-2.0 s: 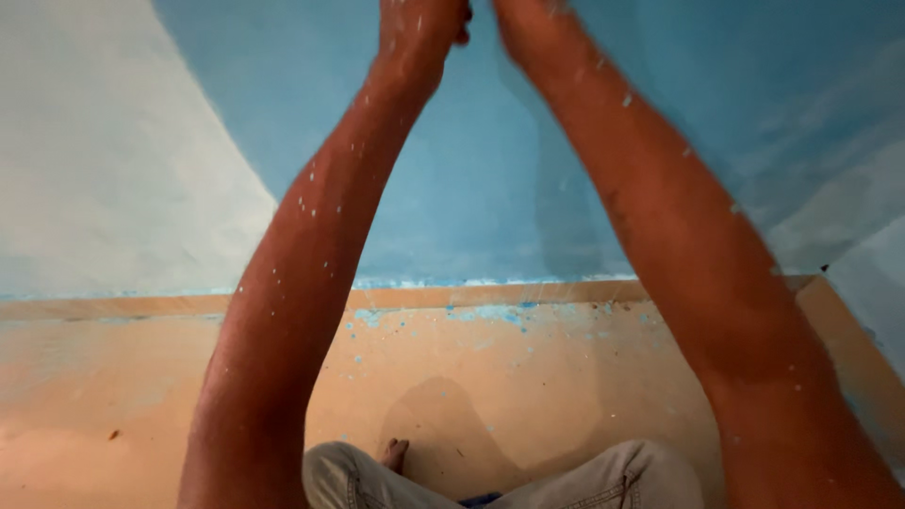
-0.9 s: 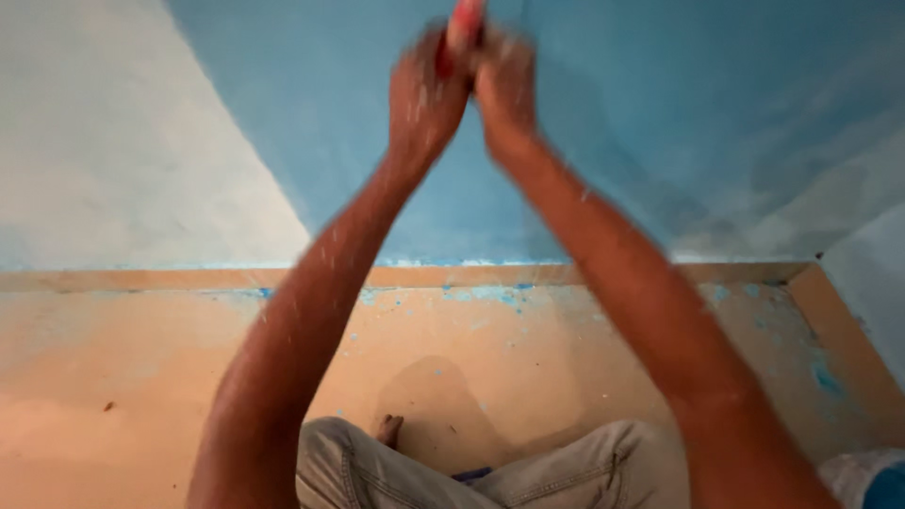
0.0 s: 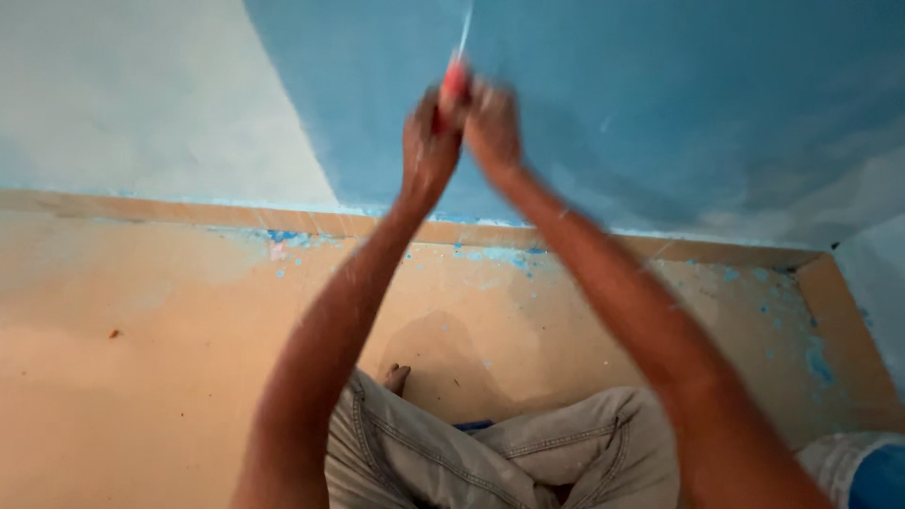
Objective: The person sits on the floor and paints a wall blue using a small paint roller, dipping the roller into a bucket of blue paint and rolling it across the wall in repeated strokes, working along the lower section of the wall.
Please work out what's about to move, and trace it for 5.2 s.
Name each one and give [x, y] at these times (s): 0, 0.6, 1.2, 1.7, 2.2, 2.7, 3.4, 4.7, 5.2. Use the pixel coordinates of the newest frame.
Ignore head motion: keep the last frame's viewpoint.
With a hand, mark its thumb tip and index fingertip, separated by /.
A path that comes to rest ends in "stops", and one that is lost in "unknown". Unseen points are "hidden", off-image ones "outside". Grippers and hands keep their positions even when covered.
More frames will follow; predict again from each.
small paint roller with red handle: [461, 47] [517, 108] [526, 156] outside [583, 78] outside outside [695, 24] [567, 123]
left hand: [458, 104]/[457, 98] [492, 167]/[488, 144] [511, 193]/[508, 183] outside [568, 126]/[559, 111] outside outside [637, 101]/[634, 78] [554, 158]/[550, 142]
right hand: [443, 96]/[456, 110] [485, 160]/[483, 157] [504, 182]/[500, 184] outside [544, 122]/[541, 129] outside outside [629, 90]/[618, 90] [532, 148]/[526, 164]

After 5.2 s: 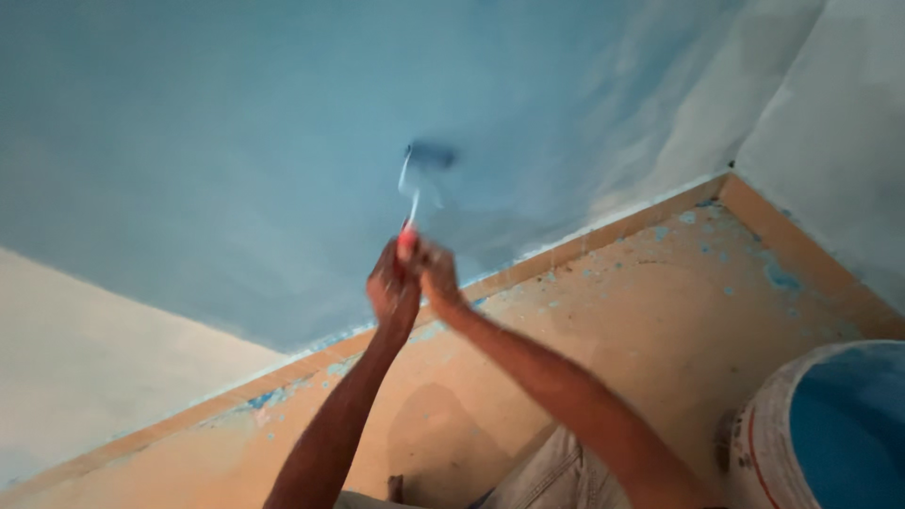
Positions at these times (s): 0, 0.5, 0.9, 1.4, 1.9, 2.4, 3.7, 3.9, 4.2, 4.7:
small paint roller with red handle: [414, 209] [460, 181] [469, 180] [483, 205] [416, 303] [384, 266] [201, 78] [263, 153] [168, 11] [177, 8]
left hand: [413, 247]/[407, 233] [458, 228]/[451, 212] [467, 224]/[460, 212] [481, 248]/[476, 233] [439, 342]/[422, 326] [402, 303]/[401, 286] [242, 163]/[243, 135] [285, 201]/[277, 178] [206, 105]/[213, 78] [197, 99]/[203, 74]
right hand: [399, 242]/[407, 253] [444, 223]/[450, 227] [455, 223]/[458, 230] [475, 242]/[480, 243] [423, 344]/[424, 322] [396, 306]/[401, 285] [242, 157]/[270, 148] [275, 203]/[292, 188] [203, 104]/[228, 97] [194, 95]/[218, 96]

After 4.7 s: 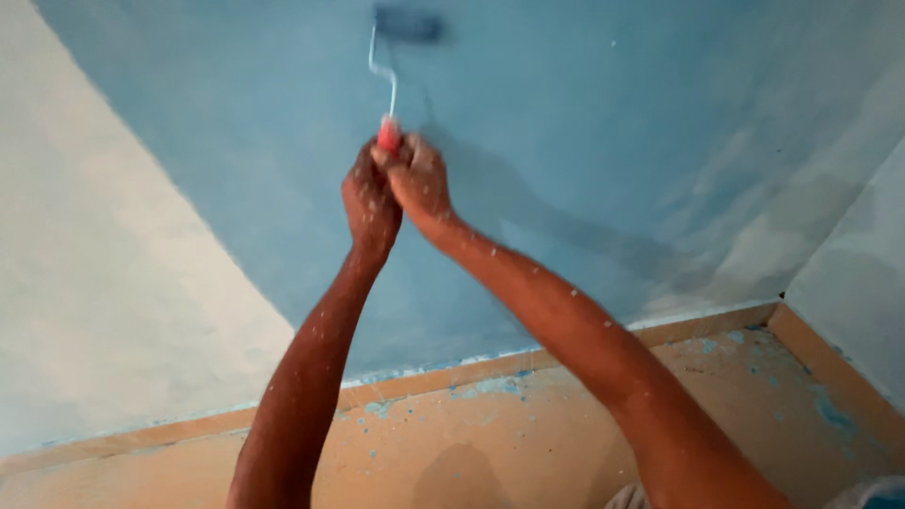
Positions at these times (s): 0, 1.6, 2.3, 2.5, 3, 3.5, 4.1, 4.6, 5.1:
small paint roller with red handle: [393, 96] [369, 50] [368, 52] [287, 115] [358, 73] [354, 91] [302, 295] [268, 419] [249, 464]
left hand: [388, 156]/[394, 140] [348, 105]/[323, 67] [329, 98]/[310, 70] [277, 150]/[254, 133] [367, 120]/[348, 117] [369, 142]/[346, 133] [320, 330]/[318, 318] [300, 465]/[300, 444] [287, 496]/[304, 484]
right hand: [376, 152]/[389, 156] [509, 433]/[520, 412] [506, 438]/[522, 424] [504, 438]/[520, 423] [504, 438]/[518, 423] [501, 442]/[512, 425] [490, 499]/[489, 488] outside outside

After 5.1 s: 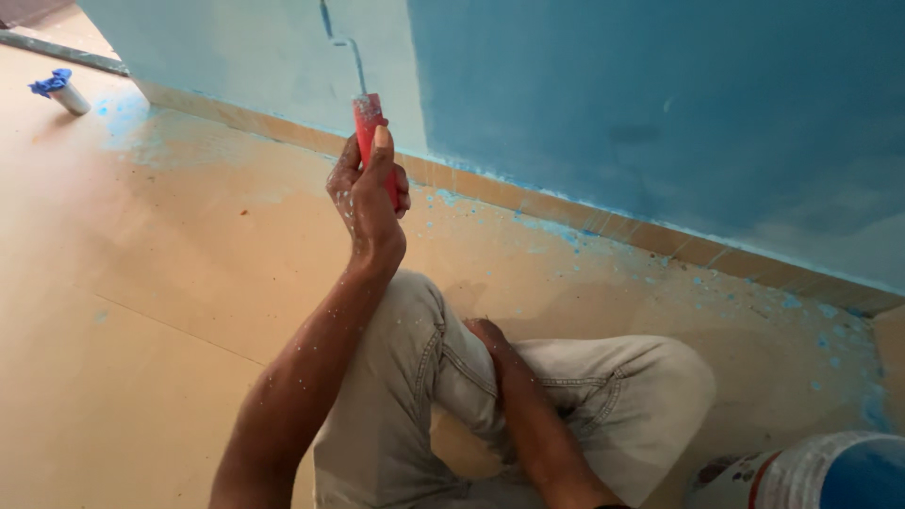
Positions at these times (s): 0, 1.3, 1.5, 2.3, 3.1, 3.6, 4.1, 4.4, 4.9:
small paint roller with red handle: [362, 82] [394, 103] [411, 120] [537, 204] [538, 168] [524, 171] [528, 170] [528, 169] [520, 150]
left hand: [382, 127]/[394, 137] [403, 148]/[387, 131] [412, 161]/[393, 146] [524, 237]/[524, 227] [536, 204]/[537, 194] [513, 201]/[520, 192] [518, 197]/[523, 190] [519, 197]/[523, 189] [509, 185]/[511, 174]
right hand: [453, 333]/[456, 324] [495, 260]/[506, 251] [494, 256]/[511, 243] [523, 235]/[521, 231] [524, 200]/[533, 192] [509, 198]/[521, 190] [512, 201]/[521, 201] [513, 202]/[521, 202] [498, 182]/[507, 183]

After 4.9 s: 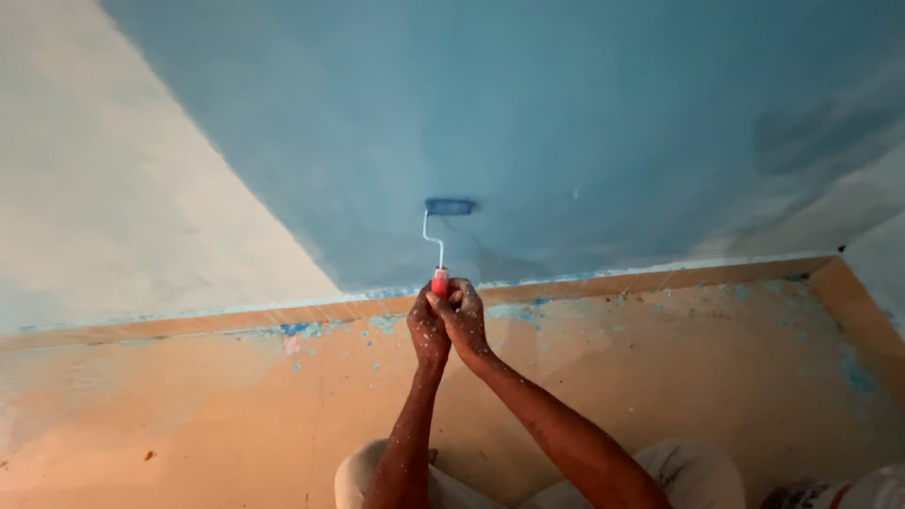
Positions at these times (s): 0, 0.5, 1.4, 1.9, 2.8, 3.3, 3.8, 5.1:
small paint roller with red handle: [441, 254] [460, 222] [510, 214] [531, 208] [652, 146] [571, 219] [693, 114] [626, 234]
left hand: [445, 297]/[441, 282] [450, 271]/[441, 254] [491, 263]/[491, 237] [516, 257]/[515, 226] [619, 212]/[628, 178] [566, 266]/[560, 241] [659, 185]/[664, 163] [618, 272]/[622, 262]
right hand: [432, 297]/[441, 292] [440, 272]/[445, 266] [487, 254]/[490, 249] [504, 246]/[504, 240] [611, 194]/[606, 188] [557, 253]/[551, 246] [664, 166]/[654, 168] [620, 259]/[614, 259]

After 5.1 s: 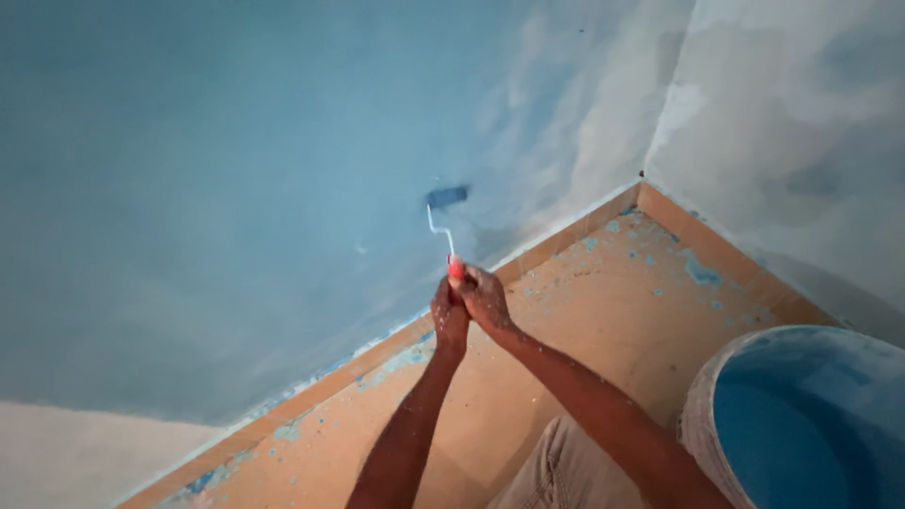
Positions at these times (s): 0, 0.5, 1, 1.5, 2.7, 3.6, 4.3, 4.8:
small paint roller with red handle: [451, 243] [478, 160] [492, 117] [494, 155] [492, 216] [510, 188] [480, 224] [434, 285]
left hand: [461, 279]/[463, 268] [485, 212]/[488, 197] [498, 191]/[501, 169] [499, 211]/[503, 194] [492, 253]/[495, 243] [499, 240]/[494, 218] [466, 275]/[462, 250] [440, 324]/[429, 304]
right hand: [449, 271]/[454, 268] [477, 202]/[478, 196] [492, 171]/[491, 172] [490, 198]/[488, 194] [487, 248]/[487, 240] [498, 229]/[492, 225] [465, 263]/[461, 261] [426, 316]/[426, 309]

